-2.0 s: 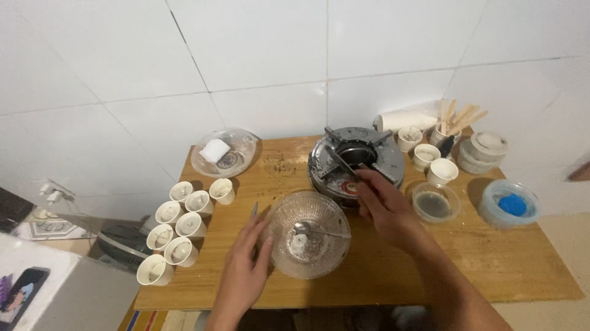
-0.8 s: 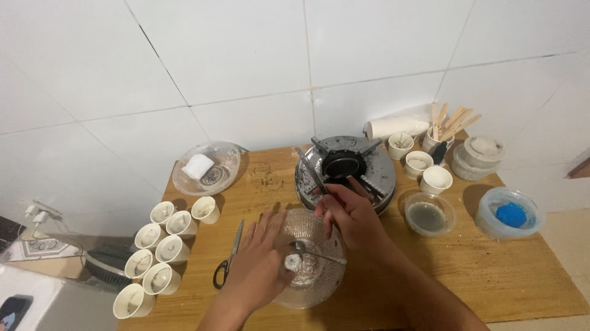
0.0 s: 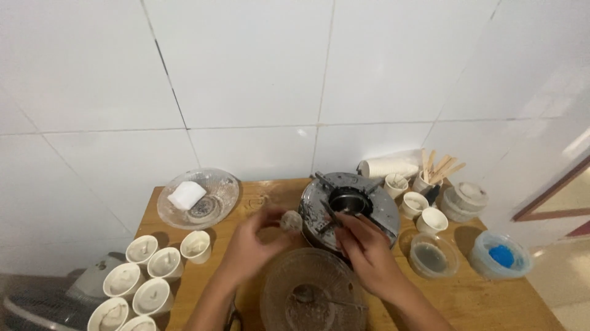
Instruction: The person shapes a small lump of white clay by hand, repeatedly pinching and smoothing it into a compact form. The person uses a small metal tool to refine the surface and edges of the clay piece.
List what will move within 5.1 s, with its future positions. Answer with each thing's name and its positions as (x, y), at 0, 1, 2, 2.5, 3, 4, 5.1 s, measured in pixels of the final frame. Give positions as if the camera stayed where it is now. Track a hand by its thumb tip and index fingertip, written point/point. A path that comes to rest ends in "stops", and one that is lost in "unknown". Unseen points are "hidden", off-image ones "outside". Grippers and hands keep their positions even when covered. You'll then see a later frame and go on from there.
small white clay lump: (291, 222) (306, 243) (308, 254) (311, 256) (310, 256) (309, 257) (314, 260)
thin metal sculpting tool: (333, 215) (321, 252) (321, 262) (325, 263) (324, 266) (323, 268) hidden
left hand: (296, 239)/(292, 215) (311, 259)/(303, 234) (316, 268)/(305, 247) (318, 270)/(308, 247) (314, 270)/(306, 244) (313, 271)/(308, 245) (314, 273)/(313, 245)
right hand: (341, 229)/(329, 216) (328, 261)/(319, 233) (325, 267)/(317, 243) (328, 266)/(317, 243) (327, 269)/(316, 239) (328, 271)/(315, 241) (331, 266)/(317, 243)

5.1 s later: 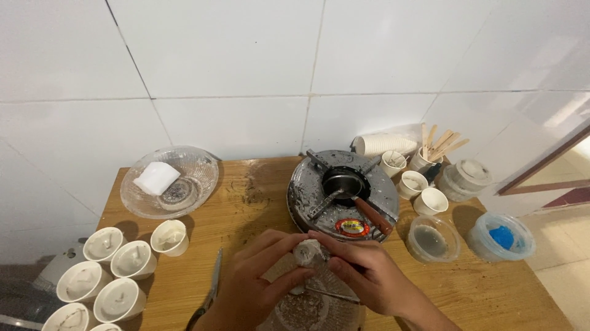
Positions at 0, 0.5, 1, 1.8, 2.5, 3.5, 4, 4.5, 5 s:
small white clay lump: (311, 254) (304, 246) (304, 244) (305, 247) (308, 250) (308, 245) (306, 242) stops
left hand: (311, 271)/(309, 237) (306, 262)/(308, 232) (307, 262)/(304, 231) (312, 264)/(307, 237) (305, 264)/(310, 235) (305, 262)/(308, 231) (308, 265)/(309, 228) (307, 259)/(304, 238) (307, 257)/(309, 233)

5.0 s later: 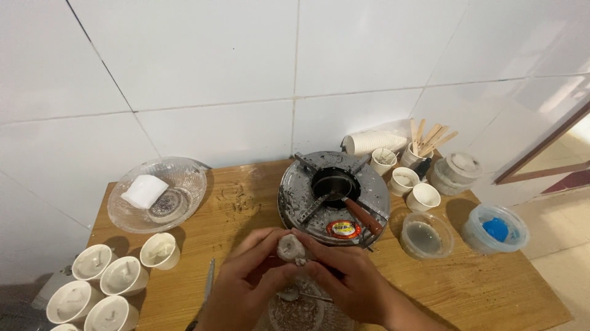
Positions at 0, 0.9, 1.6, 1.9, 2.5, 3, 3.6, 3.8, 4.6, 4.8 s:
left hand: (295, 265)/(297, 240) (292, 264)/(287, 230) (289, 265)/(297, 231) (290, 265)/(297, 235) (290, 264)/(294, 233) (293, 267)/(293, 237) (293, 264)/(292, 238) (296, 266)/(291, 236) (295, 274)/(280, 239) (296, 276)/(282, 238)
right hand: (309, 266)/(296, 232) (310, 262)/(299, 230) (309, 271)/(298, 230) (308, 270)/(299, 231) (307, 270)/(298, 227) (308, 268)/(295, 233) (308, 266)/(296, 234) (309, 265)/(297, 234) (331, 247)/(324, 227) (334, 249)/(323, 223)

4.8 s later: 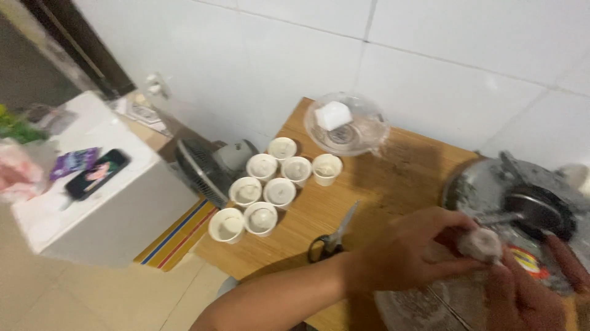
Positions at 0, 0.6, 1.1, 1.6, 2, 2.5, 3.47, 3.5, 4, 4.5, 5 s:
small white clay lump: (480, 245) (474, 247) (477, 248) (482, 252) (483, 255) (483, 249) (483, 257) (483, 257) (483, 255) (479, 257) (478, 257)
thin metal sculpting tool: hidden (482, 267) (482, 270) (495, 274) (492, 274) (489, 268) (496, 268) stops
left hand: (472, 267)/(471, 224) (474, 266)/(469, 233) (478, 269)/(480, 235) (477, 267)/(493, 242) (478, 268)/(493, 245) (469, 271)/(493, 232) (479, 274)/(489, 235) (478, 274)/(488, 235) (475, 273)/(491, 234) (471, 277)/(490, 237) (470, 275)/(488, 238)
right hand: (502, 270)/(499, 238) (487, 269)/(475, 232) (485, 275)/(476, 235) (507, 282)/(481, 236) (500, 278)/(481, 240) (496, 272)/(483, 232) (494, 272)/(476, 236) stops

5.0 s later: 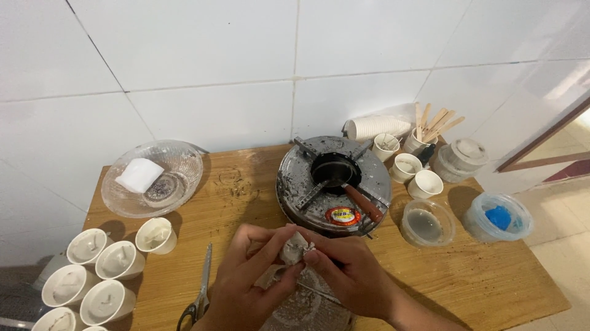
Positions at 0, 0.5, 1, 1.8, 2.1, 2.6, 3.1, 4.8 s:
left hand: (298, 266)/(290, 229) (297, 266)/(290, 233) (299, 267)/(291, 235) (294, 267)/(285, 236) (295, 264)/(287, 234) (290, 259)/(293, 227) (290, 262)/(294, 229) (281, 265)/(291, 228)
right hand: (308, 254)/(289, 226) (308, 252)/(289, 228) (310, 255)/(290, 230) (306, 260)/(276, 228) (314, 255)/(289, 223) (315, 252)/(295, 214) (312, 255)/(290, 224) unknown

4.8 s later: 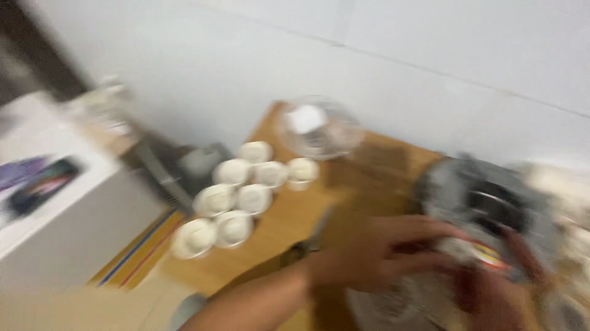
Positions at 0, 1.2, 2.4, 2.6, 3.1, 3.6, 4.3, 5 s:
small white clay lump: (455, 249) (473, 262) (438, 225) (436, 225) (437, 228) (425, 247) outside (459, 299)
thin metal sculpting tool: hidden (461, 271) (425, 291) (432, 291) (462, 318) (466, 316) outside (483, 310)
left hand: (444, 266)/(467, 239) (463, 273)/(482, 247) (430, 232)/(445, 210) (429, 233)/(444, 210) (433, 237)/(447, 213) (420, 259)/(430, 227) outside/(457, 309) (457, 316)/(451, 272)

